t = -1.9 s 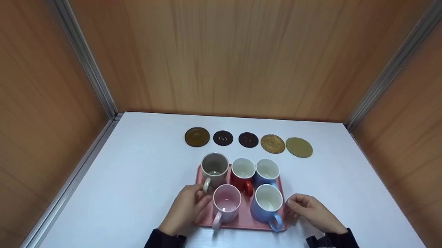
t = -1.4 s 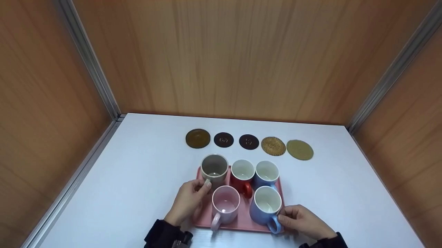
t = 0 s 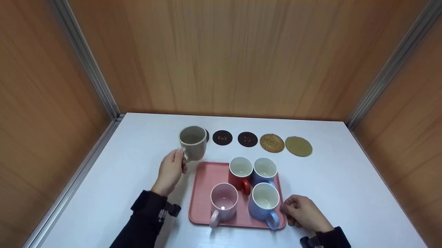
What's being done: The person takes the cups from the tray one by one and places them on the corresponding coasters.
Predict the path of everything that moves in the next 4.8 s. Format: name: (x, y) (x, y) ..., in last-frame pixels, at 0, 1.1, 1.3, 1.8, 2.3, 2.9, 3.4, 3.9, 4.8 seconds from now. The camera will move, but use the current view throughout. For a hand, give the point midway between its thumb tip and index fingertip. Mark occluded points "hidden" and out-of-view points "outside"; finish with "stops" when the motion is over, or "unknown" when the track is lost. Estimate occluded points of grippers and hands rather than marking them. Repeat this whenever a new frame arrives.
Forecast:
gray-beige mug: (193, 143) (195, 125) stops
left hand: (180, 155) (190, 134) (190, 134) (196, 172) (215, 222) (217, 223) (217, 223) (216, 223) (208, 219)

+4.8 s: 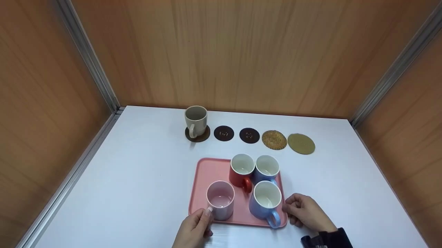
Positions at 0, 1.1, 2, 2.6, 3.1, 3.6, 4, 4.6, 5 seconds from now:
pink mug: (220, 200) (220, 200) (216, 196) (217, 168) (226, 121) (227, 122) (223, 122) stops
left hand: (208, 217) (206, 218) (203, 213) (202, 187) (211, 137) (219, 132) (219, 131) (217, 133) (220, 162)

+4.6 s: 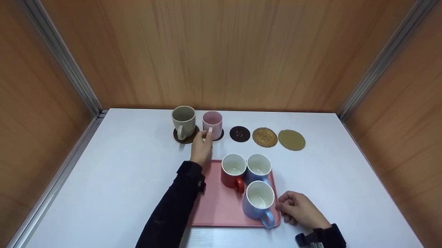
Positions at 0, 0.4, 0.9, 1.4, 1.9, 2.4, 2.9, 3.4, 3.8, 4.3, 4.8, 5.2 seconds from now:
red mug: (233, 170) (233, 170) (233, 170) (233, 170) (233, 170) (235, 177) (236, 181) (232, 183) stops
left hand: (207, 133) (211, 164) (238, 190) (239, 192) (239, 194) (233, 198) (228, 201) (217, 196) stops

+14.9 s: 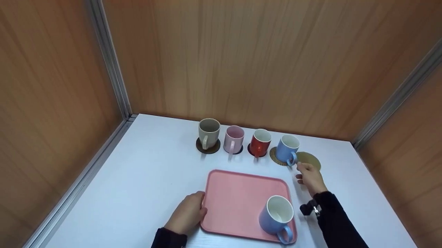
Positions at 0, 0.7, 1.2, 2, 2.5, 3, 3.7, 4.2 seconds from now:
larger blue mug: (277, 214) (277, 215) (277, 213) (277, 214) (276, 214) (285, 204) (319, 161) (313, 149)
right hand: (295, 165) (283, 228) (279, 232) (280, 233) (280, 233) (294, 220) (322, 173) (315, 158)

